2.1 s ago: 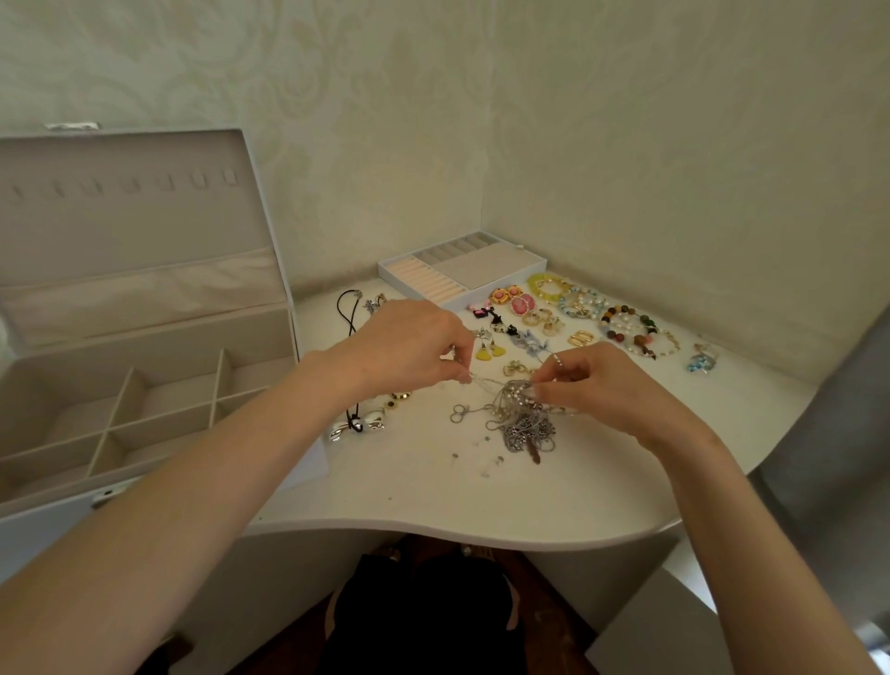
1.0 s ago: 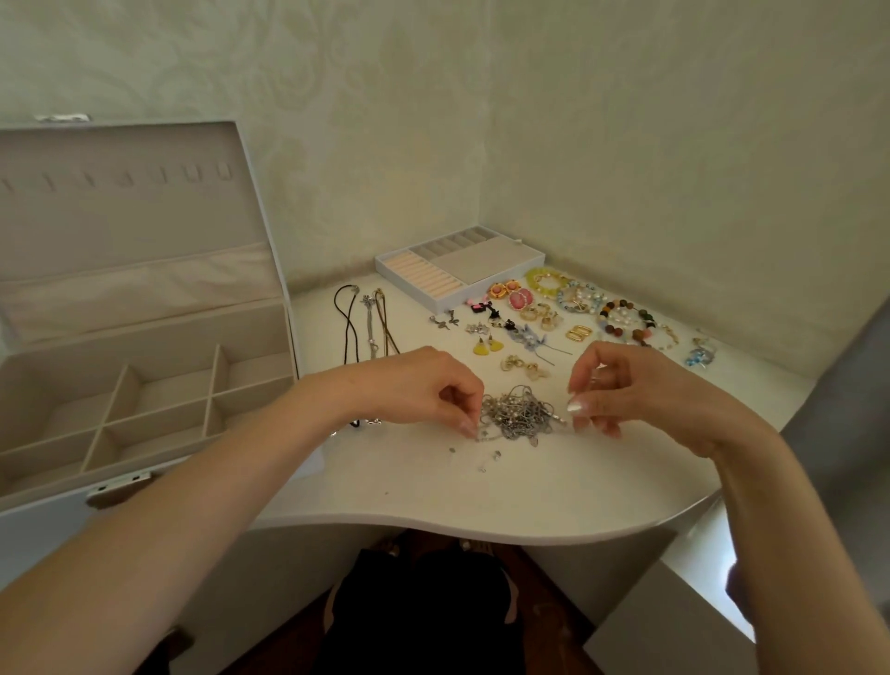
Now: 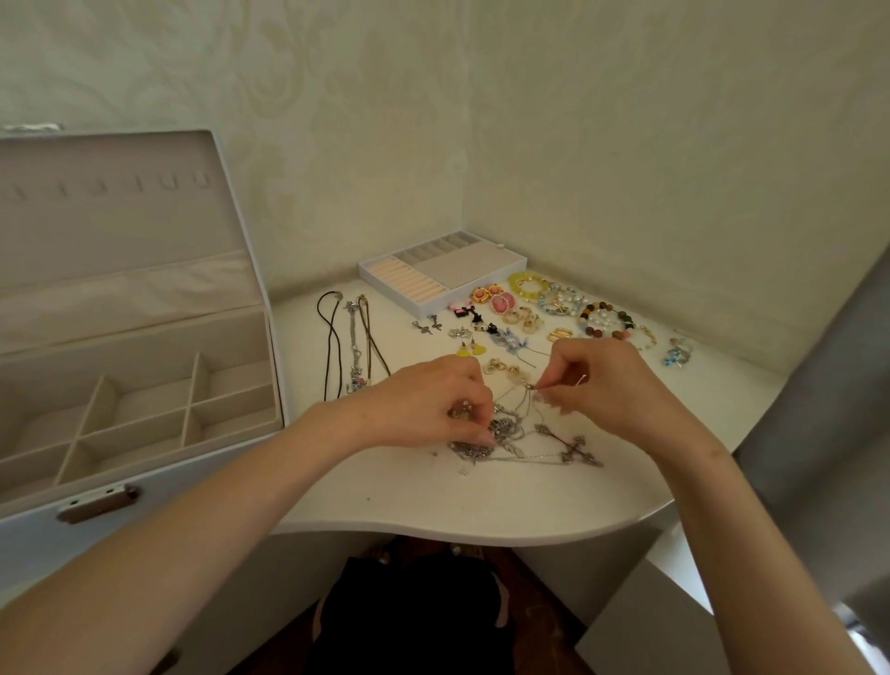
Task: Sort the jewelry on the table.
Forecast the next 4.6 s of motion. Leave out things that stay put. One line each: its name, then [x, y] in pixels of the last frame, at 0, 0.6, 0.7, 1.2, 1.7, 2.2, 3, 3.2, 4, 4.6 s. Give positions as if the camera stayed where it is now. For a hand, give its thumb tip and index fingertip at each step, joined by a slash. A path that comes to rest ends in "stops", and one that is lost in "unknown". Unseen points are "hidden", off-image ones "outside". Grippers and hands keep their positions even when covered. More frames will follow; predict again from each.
thin silver chain necklace: [526, 394] [533, 380] [531, 377] [523, 343] [522, 343] [503, 336] [507, 368] [509, 362] [513, 341] [516, 332]
left hand: [497, 442]/[487, 434] [507, 365]/[518, 363] [506, 371]/[523, 361] [523, 345]/[527, 374] [500, 348]/[512, 368] [502, 316]/[517, 340] [496, 383]/[498, 390] [503, 351]/[500, 365] [495, 386]/[496, 388] [482, 390]/[502, 386]
right hand: [539, 396]/[544, 395] [550, 374]/[545, 352] [544, 366]/[539, 355] [550, 323]/[555, 317] [566, 323]/[555, 310] [519, 354]/[527, 366] [515, 347]/[516, 363] [497, 375]/[498, 352] [543, 307]/[533, 325] [556, 293]/[543, 305]

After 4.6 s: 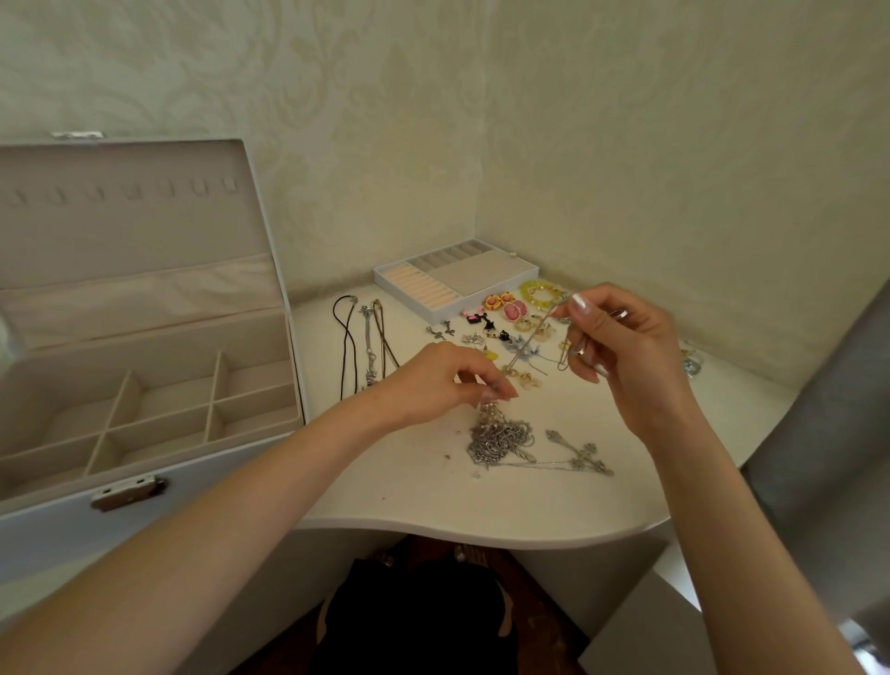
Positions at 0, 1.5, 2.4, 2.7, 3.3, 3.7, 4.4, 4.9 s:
thin silver chain necklace: [531, 340] [536, 333] [430, 270] [400, 257] [411, 262] [369, 236] [332, 334] [322, 347]
left hand: [495, 395]/[515, 392] [511, 329]/[524, 317] [412, 232]/[413, 214] [408, 243]/[420, 233] [412, 272]/[432, 277] [364, 240]/[385, 246] [332, 440]/[322, 410] [338, 416]/[331, 411]
right hand: [572, 302]/[559, 313] [557, 272]/[540, 291] [428, 188]/[417, 182] [379, 171]/[384, 168] [410, 124]/[396, 101] [409, 153]/[404, 127] [337, 298]/[322, 294] [326, 309]/[320, 307]

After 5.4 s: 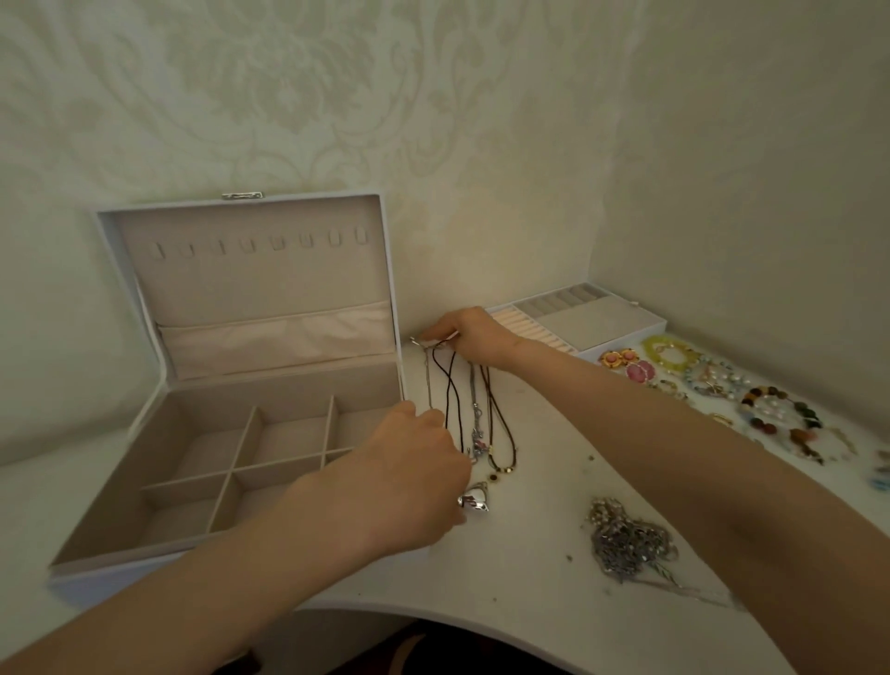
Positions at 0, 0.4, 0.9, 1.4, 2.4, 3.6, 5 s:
thin silver chain necklace: [428, 395] [431, 395] [446, 427] stops
gold chain with pearl beads: [605, 512] [605, 512] [605, 512] [605, 512] [614, 514] [627, 530] [615, 504]
left hand: [481, 491]/[452, 468] [488, 462]/[469, 453] [543, 405]/[528, 405] [539, 451]/[564, 413] [608, 523]/[626, 501] [619, 536]/[630, 528] [617, 484]/[631, 478]
right hand: [460, 345]/[433, 337] [528, 356]/[506, 363] [567, 391]/[515, 391] [654, 440]/[565, 406] [656, 521]/[654, 509] [636, 561]/[643, 552] [613, 509]/[625, 506]

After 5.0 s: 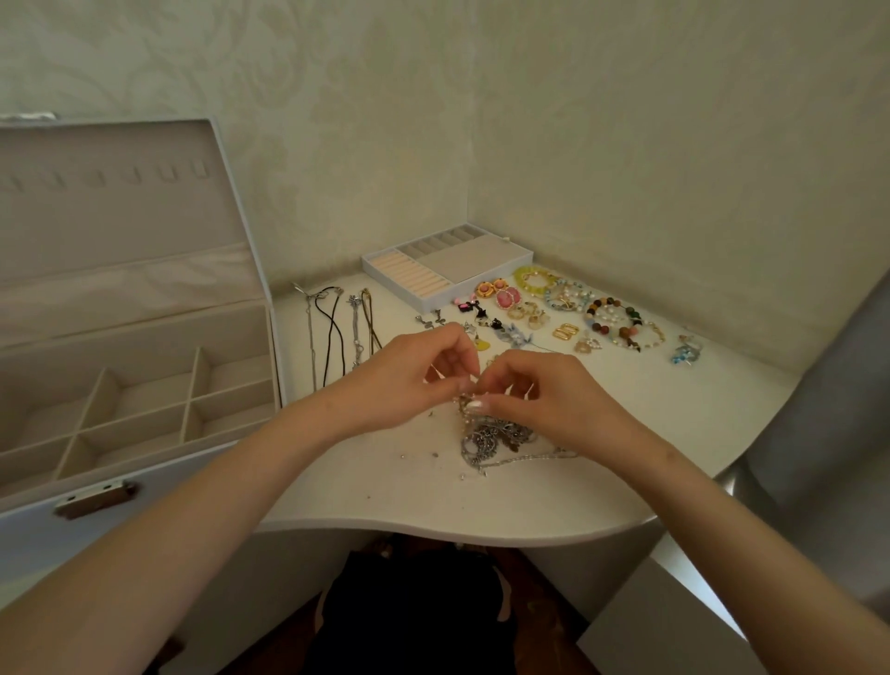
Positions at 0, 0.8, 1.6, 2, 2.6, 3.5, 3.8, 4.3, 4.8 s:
gold chain with pearl beads: [470, 399] [488, 382] [520, 386] [516, 385] [520, 388] [513, 400] [511, 408] stops
small stud earring: [435, 454] [435, 454] [435, 454] [435, 454] [451, 374] [452, 377] [453, 378] [453, 378] hidden
small silver earring: [463, 475] [463, 475] [463, 475] [463, 475] [463, 475] [463, 475] [463, 467] [464, 455] [459, 370]
tiny stud earring: [431, 415] [431, 415] [457, 379] hidden hidden [470, 372] stops
left hand: [473, 383]/[479, 374] [428, 468]/[443, 395] [466, 398]/[452, 366] [444, 473]/[433, 410] [483, 395]/[451, 368] [484, 421]/[466, 398] [495, 507]/[497, 462] [470, 464]/[461, 454] [462, 374]/[445, 357]
right hand: [468, 404]/[476, 399] [486, 354]/[498, 351] [522, 357]/[528, 351] [515, 356]/[519, 352] [521, 362]/[526, 356] [513, 384]/[520, 377] [508, 394]/[497, 380] [513, 394]/[505, 390] [521, 389]/[510, 386]

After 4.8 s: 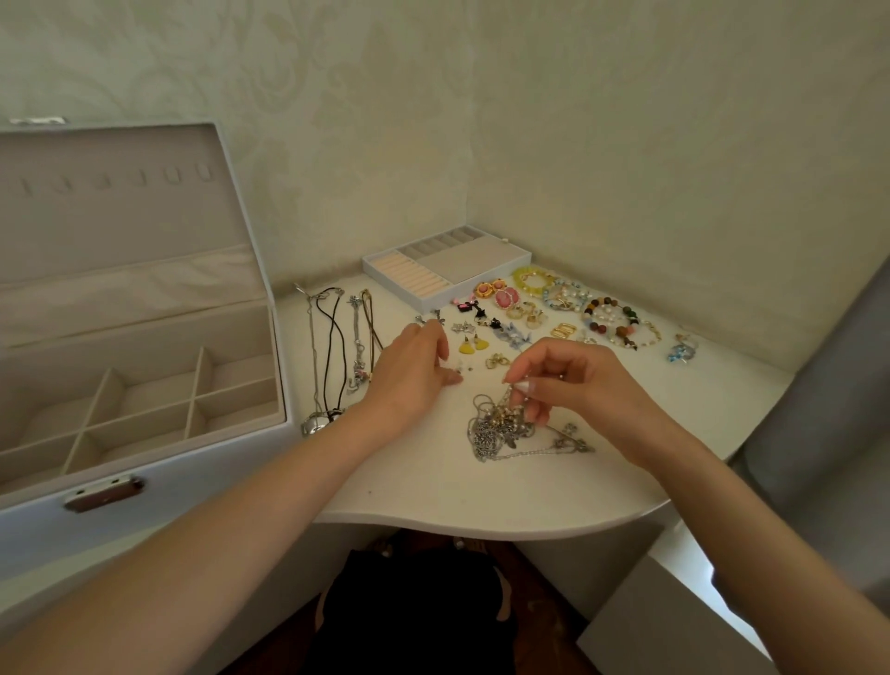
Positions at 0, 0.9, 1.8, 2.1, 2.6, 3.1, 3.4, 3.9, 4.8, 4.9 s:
gold chain with pearl beads: [512, 408] [492, 358] [495, 383] [492, 384] [476, 372] [495, 372] [497, 385] [501, 369] [486, 370] [483, 370]
left hand: [461, 372]/[444, 356] [482, 344]/[493, 354] [472, 415]/[482, 398] [470, 407]/[482, 394] [477, 360]/[491, 377] [488, 394]/[492, 361] [484, 401]/[500, 364] [495, 374]/[511, 375] [467, 386]/[481, 365] [468, 384]/[482, 366]
right hand: [519, 386]/[508, 383] [514, 331]/[509, 317] [514, 357]/[504, 339] [508, 373]/[498, 342] [478, 387]/[494, 376] [506, 370]/[520, 362] [500, 368]/[507, 358] [499, 369]/[500, 353] [500, 375]/[499, 366] [506, 373]/[497, 366]

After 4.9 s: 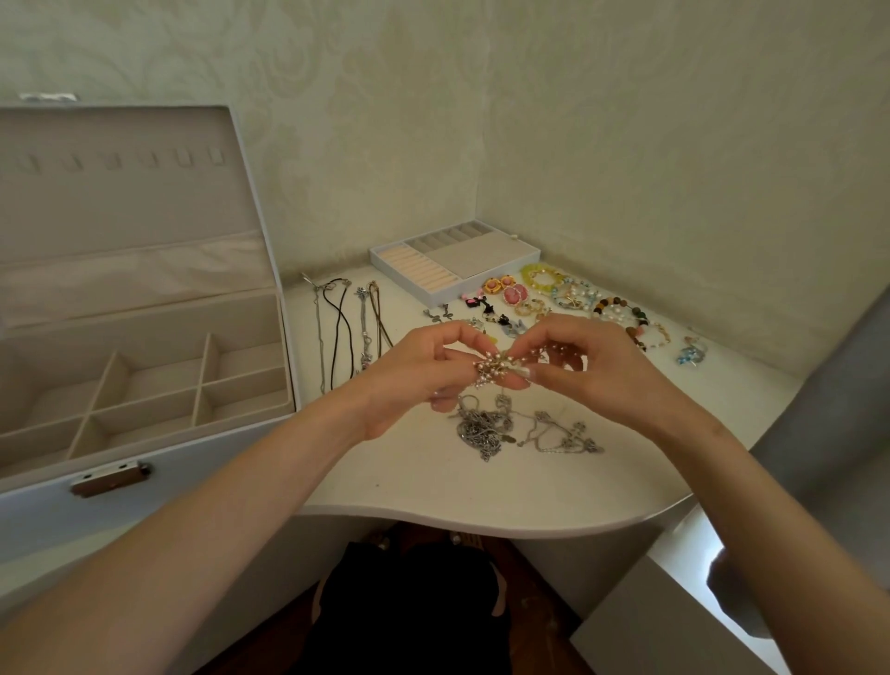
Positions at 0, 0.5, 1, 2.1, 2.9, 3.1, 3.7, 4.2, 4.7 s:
gold chain with pearl beads: [495, 366] [509, 360] [505, 363] [514, 364] [502, 364] [505, 373] [510, 369] [515, 370] [518, 364]
left hand: [478, 380]/[494, 363] [506, 376]/[497, 366] [494, 359]/[497, 356] [503, 374]/[501, 366] [481, 365]/[484, 380] [490, 367]/[495, 384] [497, 359]/[512, 370] [501, 368]/[508, 361] [498, 372]/[492, 370]
right hand: [517, 370]/[510, 363] [508, 369]/[520, 356] [505, 375]/[514, 364] [496, 388]/[507, 360] [524, 347]/[528, 340] [524, 337]/[525, 334] [509, 380]/[519, 357] [515, 370]/[514, 373] [531, 348]/[532, 374]

